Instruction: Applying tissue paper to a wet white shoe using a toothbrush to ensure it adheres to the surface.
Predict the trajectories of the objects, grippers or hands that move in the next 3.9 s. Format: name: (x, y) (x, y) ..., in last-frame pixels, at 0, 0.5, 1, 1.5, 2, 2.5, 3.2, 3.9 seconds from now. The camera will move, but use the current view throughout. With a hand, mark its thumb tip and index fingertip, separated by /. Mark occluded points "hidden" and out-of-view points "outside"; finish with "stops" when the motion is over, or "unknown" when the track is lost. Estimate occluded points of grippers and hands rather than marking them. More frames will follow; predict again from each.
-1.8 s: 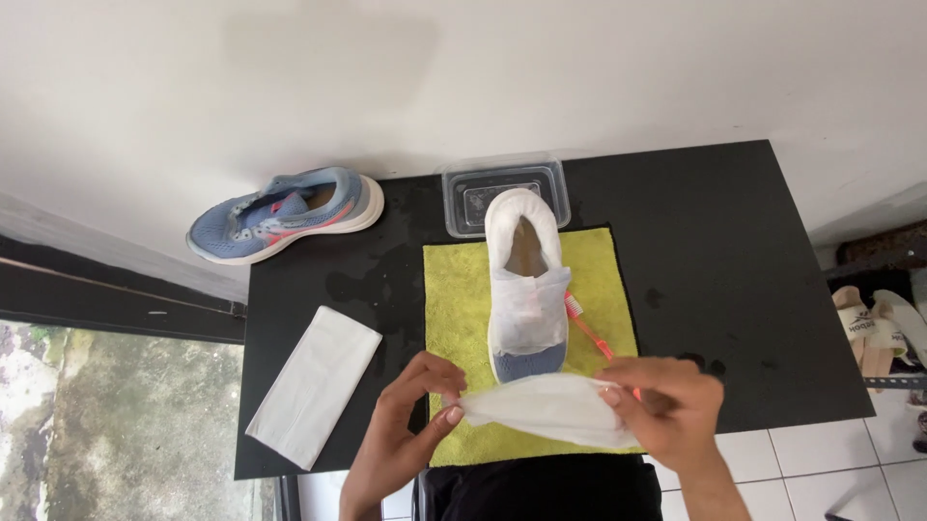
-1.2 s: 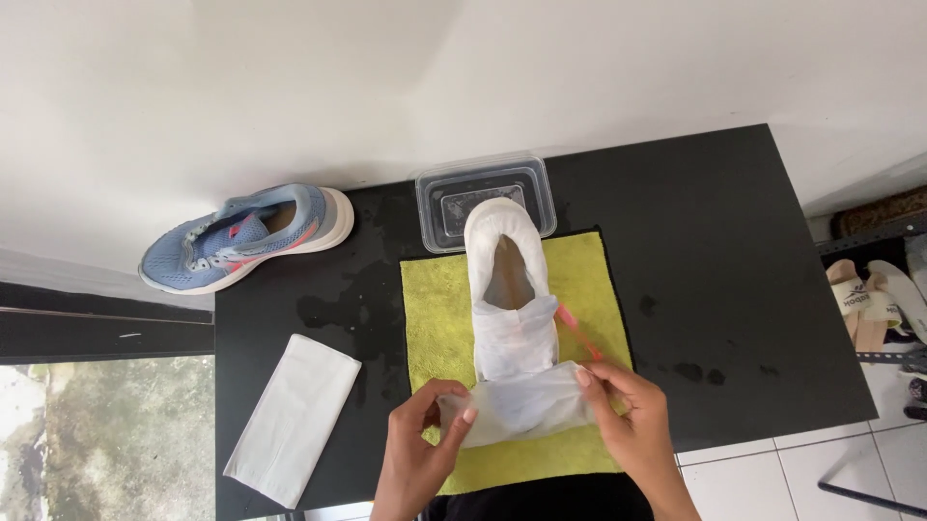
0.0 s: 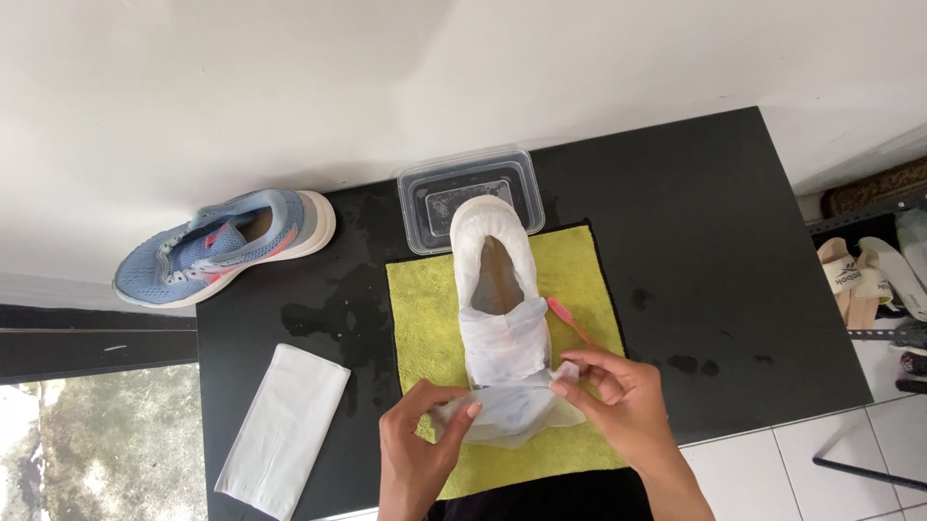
left hand: (479, 401)/(472, 398) (479, 409)/(478, 407) (470, 390)/(471, 390) (469, 379)/(472, 380) (464, 380)/(462, 381) (457, 381)/(455, 379) (486, 408)/(501, 415) (454, 375)/(464, 378)
right hand: (554, 391)/(561, 354) (563, 393)/(564, 358) (554, 367)/(548, 339) (552, 360)/(547, 344) (559, 358)/(557, 329) (559, 354)/(559, 324) (544, 412)/(521, 392) (547, 421)/(523, 410)

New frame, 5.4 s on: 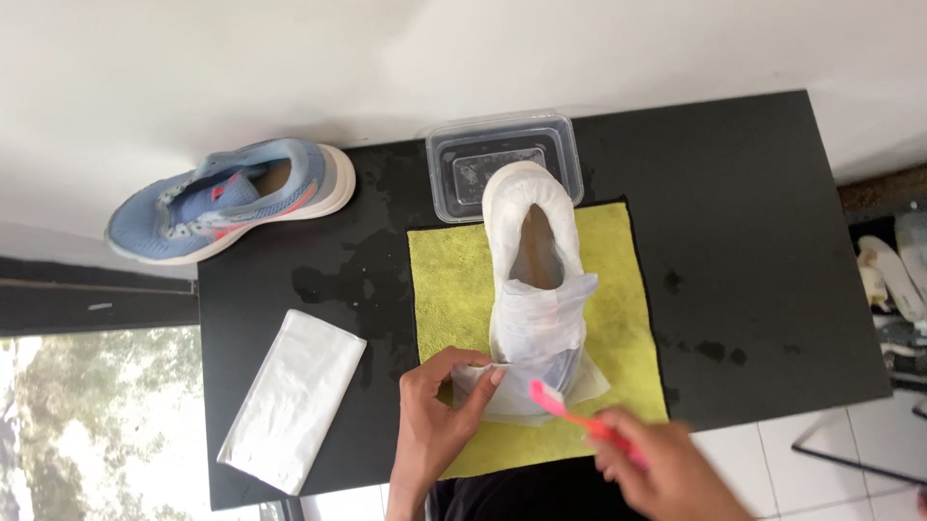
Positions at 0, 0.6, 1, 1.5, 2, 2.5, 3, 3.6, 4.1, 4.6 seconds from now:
pink and orange toothbrush: (587, 424) (534, 440) (510, 436) (532, 454) (583, 427) (596, 427) (628, 382) (635, 351) (604, 389) (621, 391)
left hand: (502, 371)/(494, 369) (486, 367)/(480, 369) (481, 365)/(476, 368) (480, 355)/(477, 356) (485, 354)/(482, 354) (487, 346)/(486, 349) (460, 420)/(473, 393) (563, 453)/(500, 360) (567, 437)/(502, 354) (556, 417)/(459, 353)
right hand: (595, 445)/(592, 442) (522, 445)/(522, 468) (498, 447)/(507, 473) (524, 469)/(523, 471) (580, 451)/(582, 484) (601, 438)/(595, 441) (641, 392)/(630, 379) (621, 370)/(600, 351) (591, 399)/(567, 403) (621, 413)/(607, 370)

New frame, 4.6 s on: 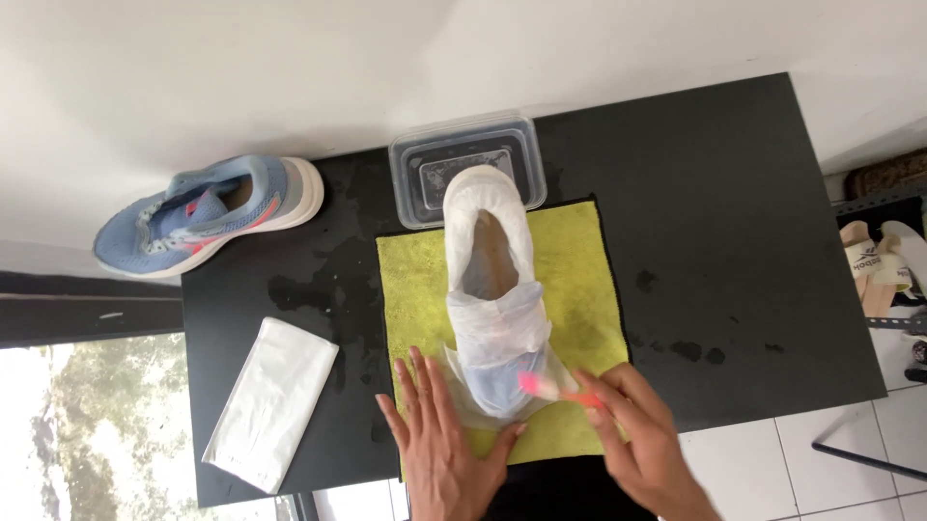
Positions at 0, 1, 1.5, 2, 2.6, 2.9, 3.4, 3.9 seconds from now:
pink and orange toothbrush: (582, 398) (529, 447) (561, 442) (606, 356) (580, 287) (583, 257) (639, 343) (604, 338)
left hand: (527, 422)/(427, 359) (432, 426)/(440, 399) (444, 423)/(449, 393) (461, 404)/(452, 375) (466, 397)/(451, 373) stops
right hand: (585, 420)/(575, 375) (537, 462)/(544, 449) (594, 434)/(575, 430) (618, 340)/(607, 359) (593, 278)/(577, 301) (600, 249)/(577, 268) (631, 350)/(619, 343) (605, 333)/(584, 316)

